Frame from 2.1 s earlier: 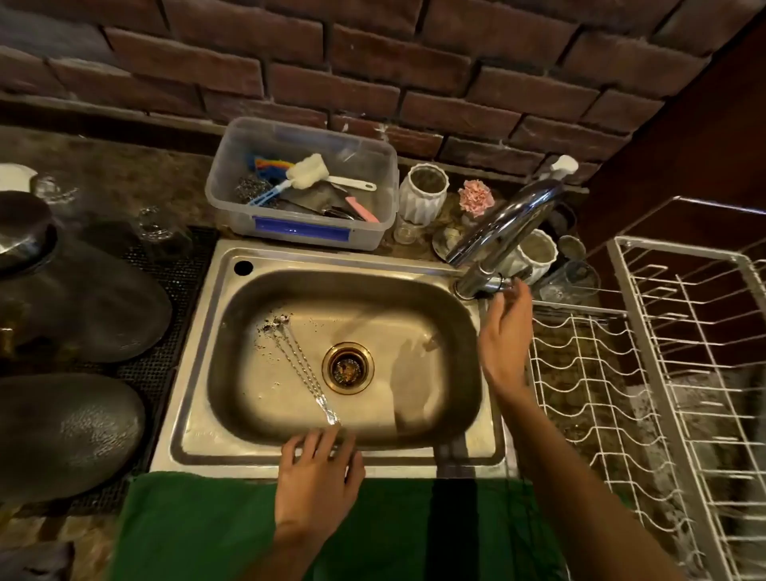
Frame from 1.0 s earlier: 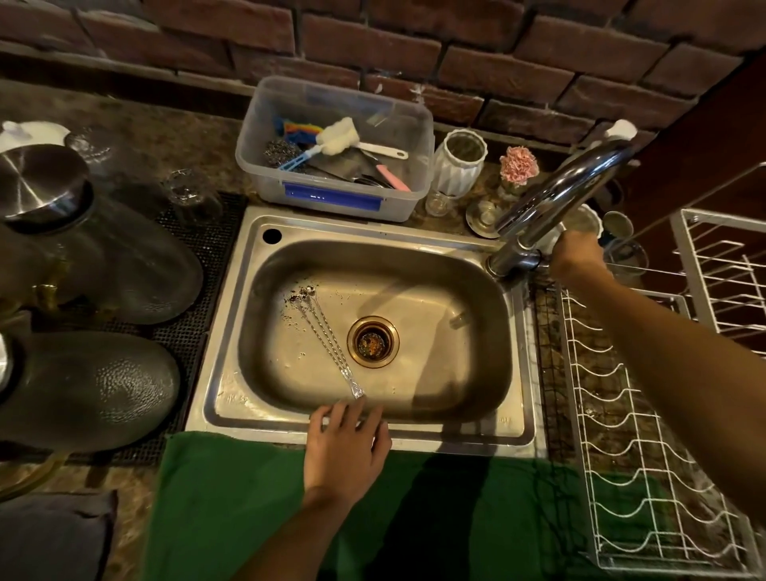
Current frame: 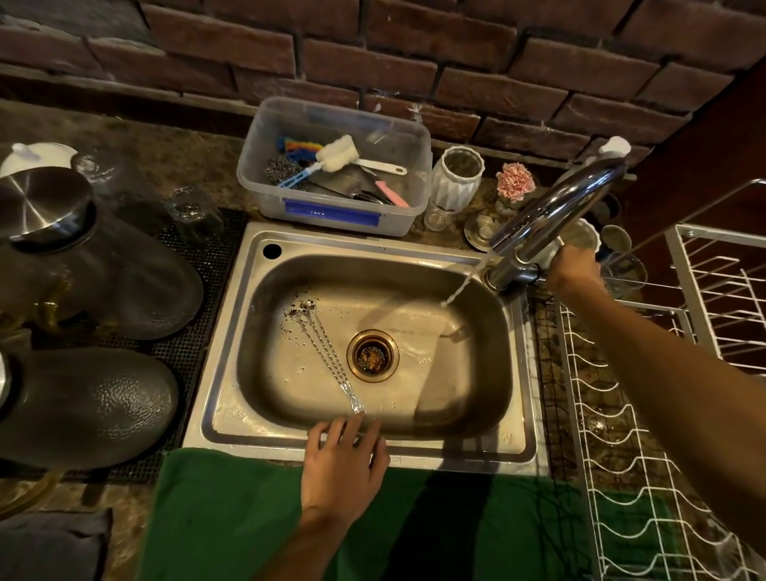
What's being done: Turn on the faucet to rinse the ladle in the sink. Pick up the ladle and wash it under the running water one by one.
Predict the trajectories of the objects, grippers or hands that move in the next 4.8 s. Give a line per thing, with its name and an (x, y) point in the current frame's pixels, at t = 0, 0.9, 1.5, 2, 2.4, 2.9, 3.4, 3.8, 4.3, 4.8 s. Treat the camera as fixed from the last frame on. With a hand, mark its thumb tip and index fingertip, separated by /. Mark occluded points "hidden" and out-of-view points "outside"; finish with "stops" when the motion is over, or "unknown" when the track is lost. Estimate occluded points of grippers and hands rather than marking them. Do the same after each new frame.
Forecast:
twisted metal bar spoon: (334, 356) (334, 356) (334, 356) (334, 356) (334, 356) (334, 356) (334, 356) (331, 357) (330, 358) (358, 347)
left hand: (381, 442)/(373, 430) (382, 445)/(372, 431) (382, 444)/(374, 435) (381, 445)/(373, 434) (382, 443)/(375, 431) (360, 411)/(361, 398) (310, 348)/(306, 352) (318, 345)/(315, 351) (313, 350)/(314, 352) (347, 318)/(347, 315)
right hand: (560, 271)/(560, 268) (559, 273)/(557, 273) (563, 277)/(563, 275) (561, 276)/(561, 274) (533, 292)/(547, 266) (416, 386)/(409, 390) (352, 372)/(350, 371) (327, 371)/(327, 371) (327, 371)/(322, 373) (354, 347)/(346, 351)

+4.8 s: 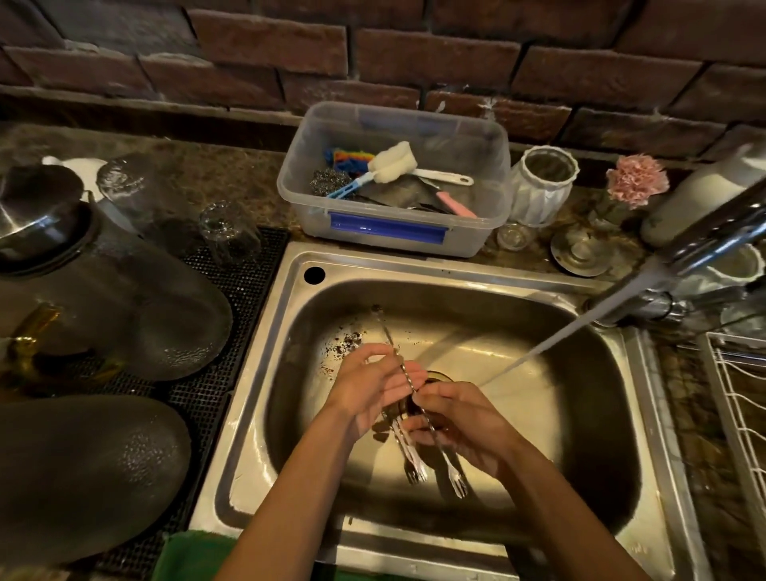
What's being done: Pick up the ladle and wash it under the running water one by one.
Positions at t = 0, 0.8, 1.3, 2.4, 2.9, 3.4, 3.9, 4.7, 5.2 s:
twisted metal bar spoon: (418, 400) (549, 437) (571, 473) (606, 482) (607, 488) (561, 422) (530, 376) (458, 313) (465, 327)
left hand: (402, 360)/(402, 355) (518, 386)/(512, 369) (510, 385)/(515, 375) (523, 376)/(531, 372) (508, 360)/(511, 350) (529, 359)/(519, 341) (504, 357)/(497, 330) (443, 303)/(438, 288) (448, 313)/(438, 297)
right hand: (413, 399)/(401, 404) (544, 443)/(517, 420) (562, 498)/(535, 460) (598, 522)/(588, 484) (604, 529)/(591, 495) (553, 437)/(540, 414) (527, 392)/(515, 372) (539, 310)/(464, 326) (551, 316)/(470, 334)

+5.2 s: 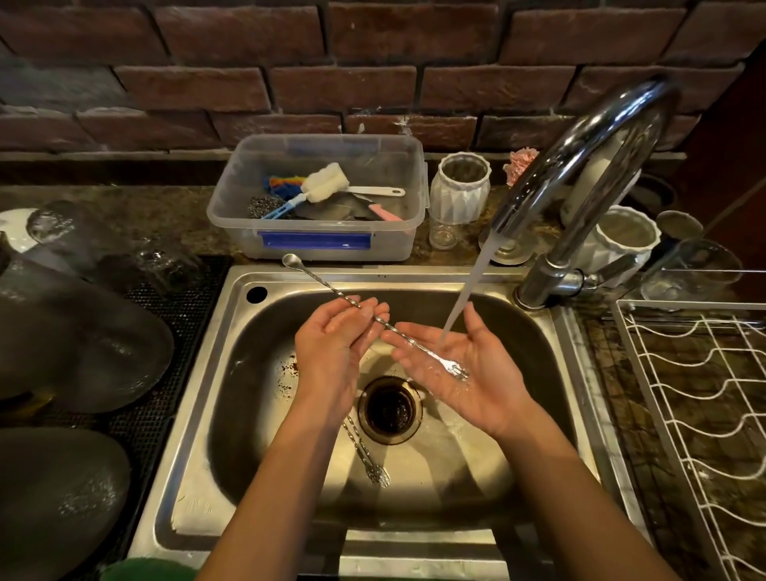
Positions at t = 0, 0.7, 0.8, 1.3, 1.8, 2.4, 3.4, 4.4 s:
twisted metal bar spoon: (376, 317) (505, 394) (523, 407) (594, 456) (606, 459) (534, 413) (394, 304) (470, 402)
left hand: (368, 309)/(361, 296) (438, 347)/(442, 340) (443, 350)/(448, 343) (442, 352)/(452, 343) (449, 346)/(449, 338) (427, 331)/(420, 320) (408, 316)/(408, 297) (408, 352)/(420, 354)
right hand: (464, 300)/(393, 327) (552, 360)/(481, 384) (563, 370)/(494, 392) (617, 410)/(540, 438) (606, 447)/(554, 465) (559, 426)/(515, 431) (485, 315)/(436, 334) (479, 444)/(473, 445)

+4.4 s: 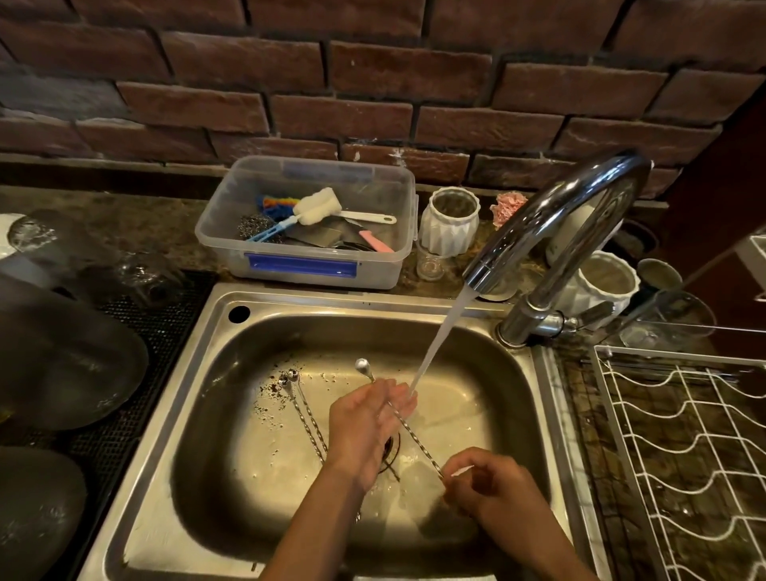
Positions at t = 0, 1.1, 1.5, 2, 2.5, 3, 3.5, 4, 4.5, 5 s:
twisted metal bar spoon: (431, 459) (432, 437) stops
twisted metal bar spoon: (320, 435) (320, 435) (320, 435) (320, 435) (315, 438) (323, 441) (367, 435) (418, 441) (450, 490) (474, 542)
left hand: (386, 384)/(398, 386) (325, 398)/(339, 407) (307, 402)/(320, 411) (290, 410)/(301, 418) (287, 415)/(303, 425) (319, 405)/(324, 408) (361, 402)/(367, 394) (402, 396)/(412, 383) (414, 412)/(423, 400) (416, 425)/(422, 412)
right hand: (451, 486)/(444, 486) (428, 433)/(426, 427) (422, 437)/(428, 427) (320, 442)/(325, 448) (320, 441)/(330, 449) (330, 440)/(328, 451) (370, 440)/(359, 436) (425, 455)/(405, 438) (458, 517)/(434, 492) (478, 576)/(455, 543)

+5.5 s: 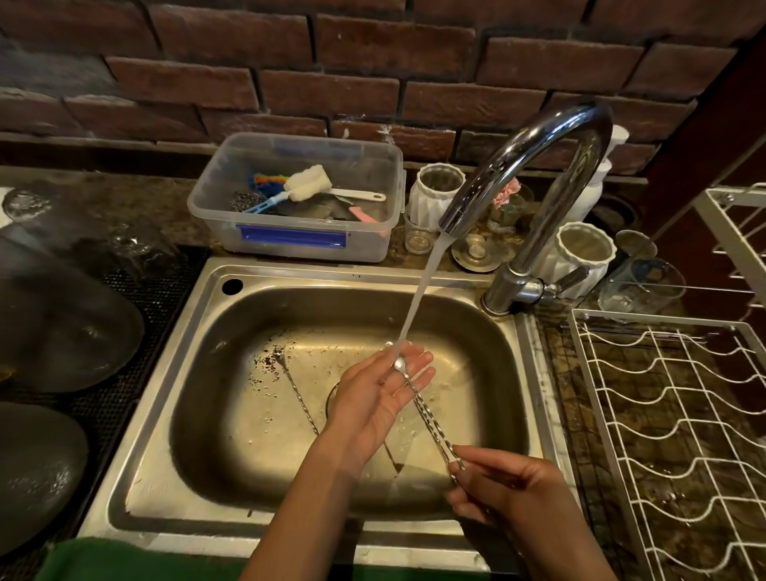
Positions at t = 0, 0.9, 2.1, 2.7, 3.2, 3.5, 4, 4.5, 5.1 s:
twisted metal bar spoon: (456, 460) (400, 361) (338, 308) (377, 341) (425, 395) (444, 427) (456, 445) (412, 411) (427, 403)
left hand: (399, 349)/(416, 351) (389, 328)/(405, 318) (329, 292)/(340, 283) (376, 331)/(381, 314) (401, 359)/(413, 352) (393, 360)/(409, 354) (403, 368)/(413, 364) (375, 358)/(387, 354) (308, 404)/(319, 397)
right hand: (455, 487)/(448, 464) (398, 367)/(398, 353) (413, 307)/(354, 325) (424, 352)/(389, 352) (449, 430)/(427, 402) (478, 472)/(454, 437) (467, 462)/(457, 449) (417, 412)/(413, 415) (436, 406)/(431, 411)

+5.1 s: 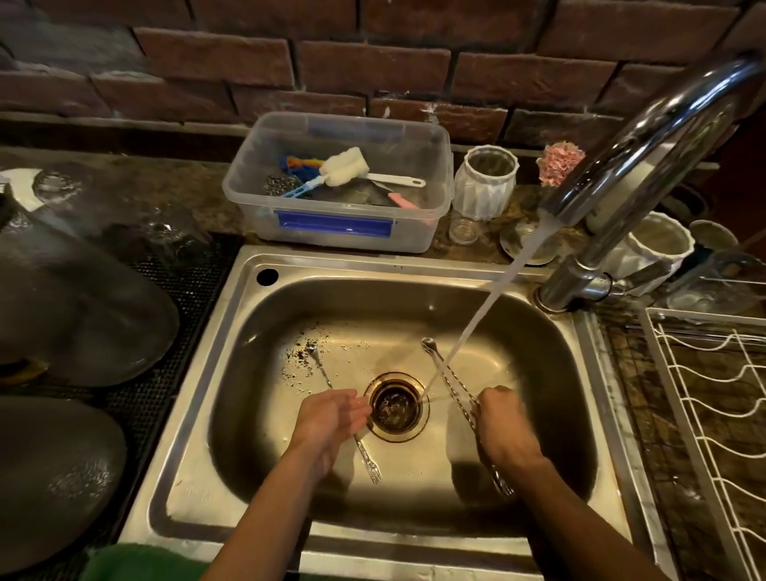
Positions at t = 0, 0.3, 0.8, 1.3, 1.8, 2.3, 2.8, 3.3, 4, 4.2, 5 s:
twisted metal bar spoon: (339, 405) (339, 405) (339, 405) (341, 410) (355, 408) (410, 406) (460, 426) (485, 465) (503, 482) (512, 481) (485, 437)
left hand: (347, 402)/(358, 395) (341, 401)/(352, 396) (320, 393)/(329, 394) (317, 405)/(324, 403) (342, 385)/(347, 384) (397, 357)/(407, 349) (433, 367)/(452, 360) (442, 376)/(460, 372) (446, 385)/(461, 384) (443, 372)/(460, 368) (443, 347)/(449, 333)
right hand: (483, 408)/(476, 413) (481, 406)/(478, 410) (408, 400)/(406, 405) (339, 412)/(349, 403) (348, 414)/(357, 417) (405, 403)/(389, 407) (455, 426)/(436, 426) (481, 469)/(457, 464) (497, 494)/(479, 482) (505, 486)/(495, 471) (482, 443)/(473, 421)

